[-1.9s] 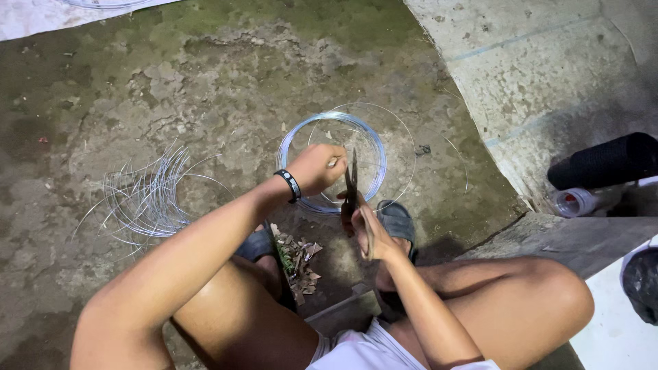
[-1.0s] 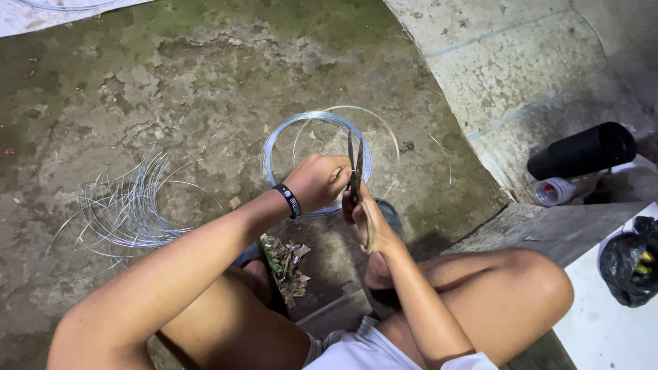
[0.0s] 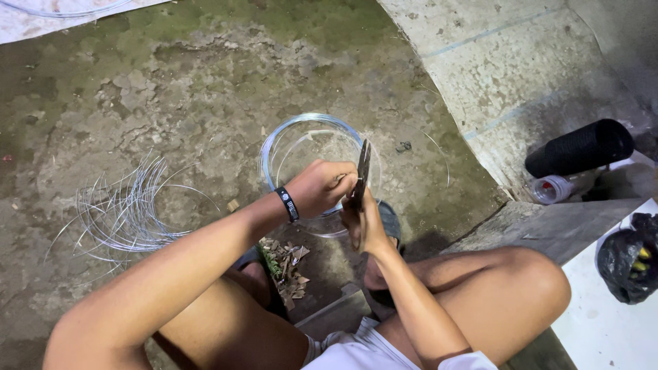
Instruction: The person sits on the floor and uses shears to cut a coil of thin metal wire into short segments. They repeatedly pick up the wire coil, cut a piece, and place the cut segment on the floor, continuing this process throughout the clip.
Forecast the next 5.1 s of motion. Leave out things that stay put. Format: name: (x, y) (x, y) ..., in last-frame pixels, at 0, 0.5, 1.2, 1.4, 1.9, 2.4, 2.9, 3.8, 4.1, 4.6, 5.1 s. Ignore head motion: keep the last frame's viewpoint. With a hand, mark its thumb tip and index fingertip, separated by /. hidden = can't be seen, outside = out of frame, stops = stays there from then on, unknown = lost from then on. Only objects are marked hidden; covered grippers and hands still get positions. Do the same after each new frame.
metal shears: (360, 187) (388, 184) (392, 182) (396, 185) (382, 194) (349, 181) (350, 221) (363, 233) stops
left hand: (354, 177)/(349, 185) (356, 179)/(349, 183) (360, 180)/(354, 185) (346, 165)/(343, 167) (181, 202)/(188, 196) (233, 176)/(229, 170) (293, 149)/(296, 155) (279, 118)/(278, 114) (277, 115)/(277, 109) (264, 109)/(264, 108) (256, 103)/(255, 106)
right hand: (363, 183)/(351, 197) (366, 183)/(364, 185) (367, 181)/(367, 184) (375, 182)/(377, 183) (366, 192)/(367, 192) (334, 184)/(336, 185) (341, 209)/(346, 196) (345, 160)/(344, 144) (331, 152)/(328, 138) (346, 134)/(343, 131) (369, 130)/(367, 126)

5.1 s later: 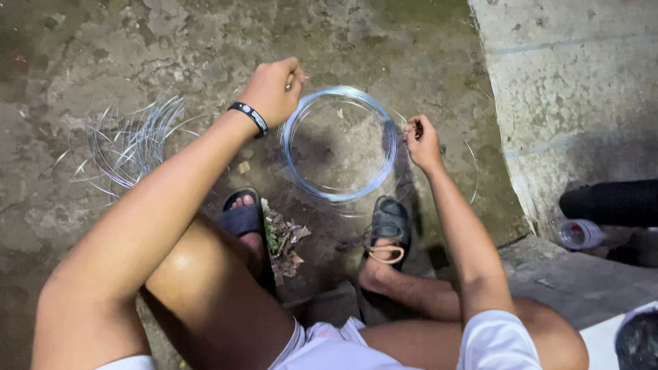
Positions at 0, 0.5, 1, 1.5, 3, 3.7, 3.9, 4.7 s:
coil of thin metal wire: (339, 144) (339, 144) (339, 144) (339, 144) (349, 151) (403, 99) (413, 88) (426, 79)
left hand: (301, 77)/(299, 79) (295, 82)/(296, 82) (296, 89)/(298, 88) (296, 91)/(297, 90) (291, 88)/(292, 88) (284, 82)/(284, 81) (282, 85)/(284, 83) (278, 88)/(277, 91)
right hand: (411, 128)/(410, 122) (395, 136)/(399, 118) (336, 210)/(331, 191) (341, 216)/(339, 194) (350, 208)/(345, 200) (440, 59)/(454, 59) (446, 59)/(461, 58) (476, 28)/(485, 29)

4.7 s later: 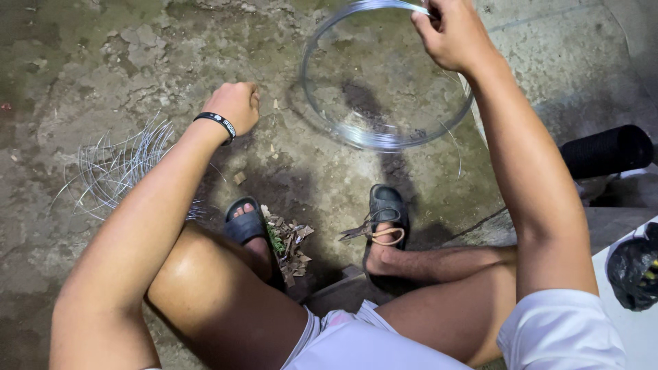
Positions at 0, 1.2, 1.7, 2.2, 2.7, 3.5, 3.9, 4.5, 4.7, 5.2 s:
coil of thin metal wire: (389, 72) (403, 72) (403, 73) (411, 61) (379, 79) (353, 108) (317, 131) (323, 125) (331, 117) (361, 118)
left hand: (254, 96)/(254, 100) (258, 64)/(259, 61) (255, 64)/(257, 68) (256, 71)/(252, 78) (258, 87)/(252, 89) (311, 100)/(304, 107) (326, 98)/(321, 110) (318, 101)/(317, 108) (326, 103)/(324, 106) (305, 153)/(298, 147)
right hand: (420, 15)/(428, 16) (604, 5)/(572, 26) (583, 14)/(552, 35) (537, 12)/(520, 37) (398, 61)/(404, 66) (363, 90)/(353, 88) (333, 116)/(324, 105) (327, 123)/(322, 115) (337, 111)/(334, 103) (379, 87)/(378, 79)

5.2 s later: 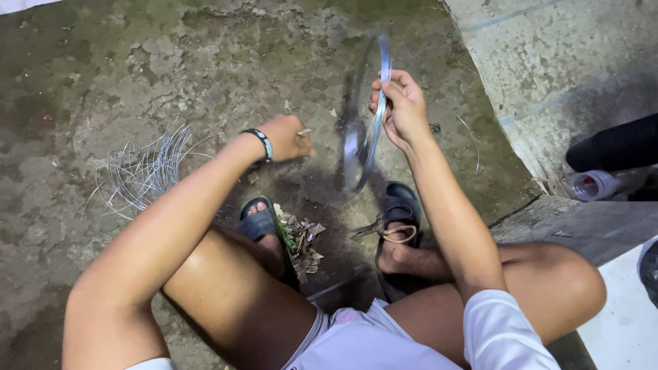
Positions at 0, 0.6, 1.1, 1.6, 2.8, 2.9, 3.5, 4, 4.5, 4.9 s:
coil of thin metal wire: (368, 115) (394, 102) (392, 105) (383, 100) (347, 123) stops
left hand: (312, 153)/(305, 147) (351, 153)/(349, 143) (348, 140)/(342, 140) (341, 121)/(336, 124) (279, 108)/(285, 116) (279, 106)/(285, 115) (283, 114)/(279, 120) (282, 105)/(286, 120) (287, 98)/(287, 109) (307, 85)/(312, 97)
right hand: (385, 82)/(383, 74) (425, 63)/(425, 58) (430, 64)/(420, 60) (396, 78)/(402, 65) (347, 184)/(335, 167) (348, 183)/(335, 166) (346, 181)/(346, 164) (350, 168)/(352, 158) (360, 140)/(366, 134) (294, 163)/(295, 152)

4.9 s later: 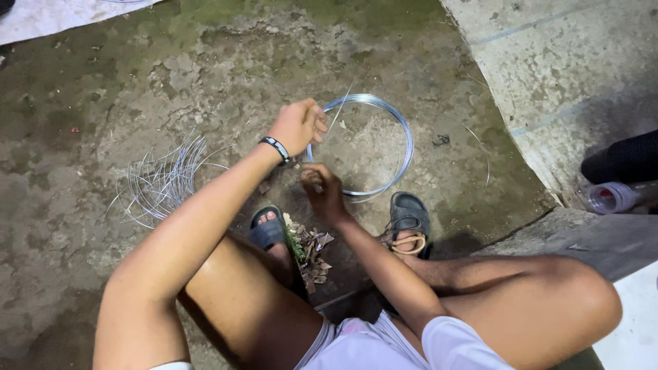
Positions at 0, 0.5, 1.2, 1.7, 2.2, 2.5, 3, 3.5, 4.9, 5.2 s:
left hand: (317, 106)/(321, 117) (337, 125)/(337, 137) (353, 142)/(349, 153) (352, 142)/(350, 150) (351, 152)/(347, 160) (353, 162)/(349, 165) (352, 163)/(352, 163) (353, 156)/(352, 156) (352, 162)/(350, 158) (351, 163)/(350, 159)
right hand: (304, 179)/(305, 169) (319, 168)/(310, 166) (363, 143)/(364, 137) (356, 145)/(356, 139) (359, 145)/(357, 150) (360, 154)/(359, 160) (359, 156)/(361, 160) (361, 154)/(362, 157) (364, 159)/(364, 161) (364, 159)/(364, 159)

